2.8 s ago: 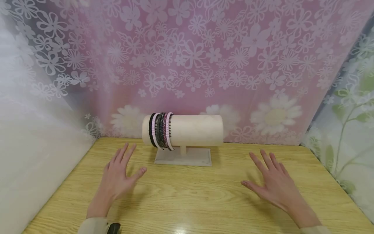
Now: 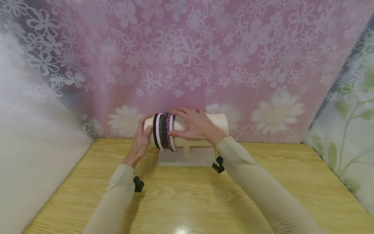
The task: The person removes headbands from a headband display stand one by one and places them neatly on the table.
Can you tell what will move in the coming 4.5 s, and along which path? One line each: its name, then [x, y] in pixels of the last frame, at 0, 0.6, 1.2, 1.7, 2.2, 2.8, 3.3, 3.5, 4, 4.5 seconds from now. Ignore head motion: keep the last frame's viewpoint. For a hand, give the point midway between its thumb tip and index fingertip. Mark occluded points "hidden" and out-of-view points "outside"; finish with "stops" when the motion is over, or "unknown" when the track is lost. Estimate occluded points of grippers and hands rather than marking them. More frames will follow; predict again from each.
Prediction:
light pink toothed headband: [172, 131] [172, 131] [173, 131] [174, 130] [177, 130] [181, 131] [183, 130] [185, 130] [187, 131] [190, 130]
right hand: [173, 122] [174, 123] [175, 124] [177, 124] [179, 125] [183, 125] [186, 125] [187, 125] [189, 126] [192, 125]

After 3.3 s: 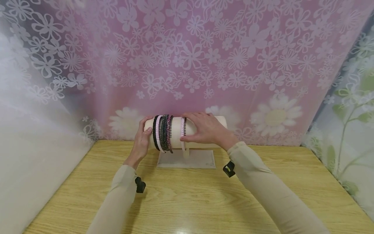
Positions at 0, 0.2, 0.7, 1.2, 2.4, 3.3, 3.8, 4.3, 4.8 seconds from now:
light pink toothed headband: [183, 132] [185, 132] [187, 132] [190, 132] [197, 132] [202, 132] [206, 131] [210, 132] [213, 131]
right hand: [185, 127] [187, 127] [189, 127] [192, 127] [199, 127] [204, 128] [207, 128] [212, 128] [215, 129]

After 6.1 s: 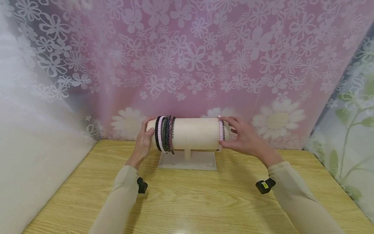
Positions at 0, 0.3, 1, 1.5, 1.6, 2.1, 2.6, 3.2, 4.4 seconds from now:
light pink toothed headband: [221, 132] [222, 132] [223, 131] [219, 131] [218, 131] [215, 130] [218, 129] [227, 128] [259, 149]
left hand: [158, 122] [158, 123] [157, 123] [154, 122] [154, 121] [151, 121] stops
right hand: [223, 131] [224, 130] [226, 134] [224, 135] [222, 134] [220, 133] [224, 137] [234, 139] [264, 158]

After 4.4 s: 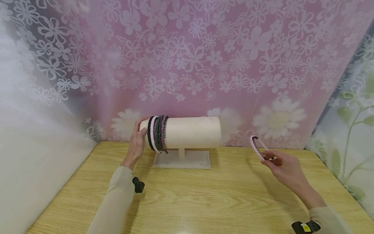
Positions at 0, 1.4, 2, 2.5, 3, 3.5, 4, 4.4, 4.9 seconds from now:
light pink toothed headband: [260, 149] [286, 160] [294, 164] [297, 163] stops
right hand: [265, 158] [289, 170] [298, 174] [301, 174] [299, 171] [288, 161] [276, 152] [266, 146] [254, 141]

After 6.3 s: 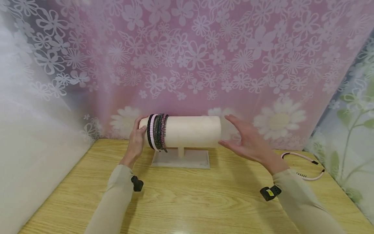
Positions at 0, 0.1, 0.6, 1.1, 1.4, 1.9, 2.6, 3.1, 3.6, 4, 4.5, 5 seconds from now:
right hand: [226, 130] [224, 130] [216, 127] [206, 124] [200, 122] [188, 122] [172, 122] [168, 123] [168, 125] [170, 128] [171, 128] [173, 127]

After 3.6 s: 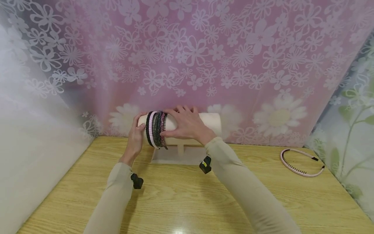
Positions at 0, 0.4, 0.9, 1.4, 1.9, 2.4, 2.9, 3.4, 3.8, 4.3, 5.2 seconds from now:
dark magenta patterned toothed headband: [163, 129] [166, 129] [167, 129] [169, 128] [173, 129] [176, 128] [181, 129] [186, 128] [189, 128] [193, 129] [201, 128]
right hand: [167, 122] [169, 125] [171, 125] [172, 124] [175, 124] [179, 124] [184, 124] [187, 124] [191, 124] [195, 125] [203, 125]

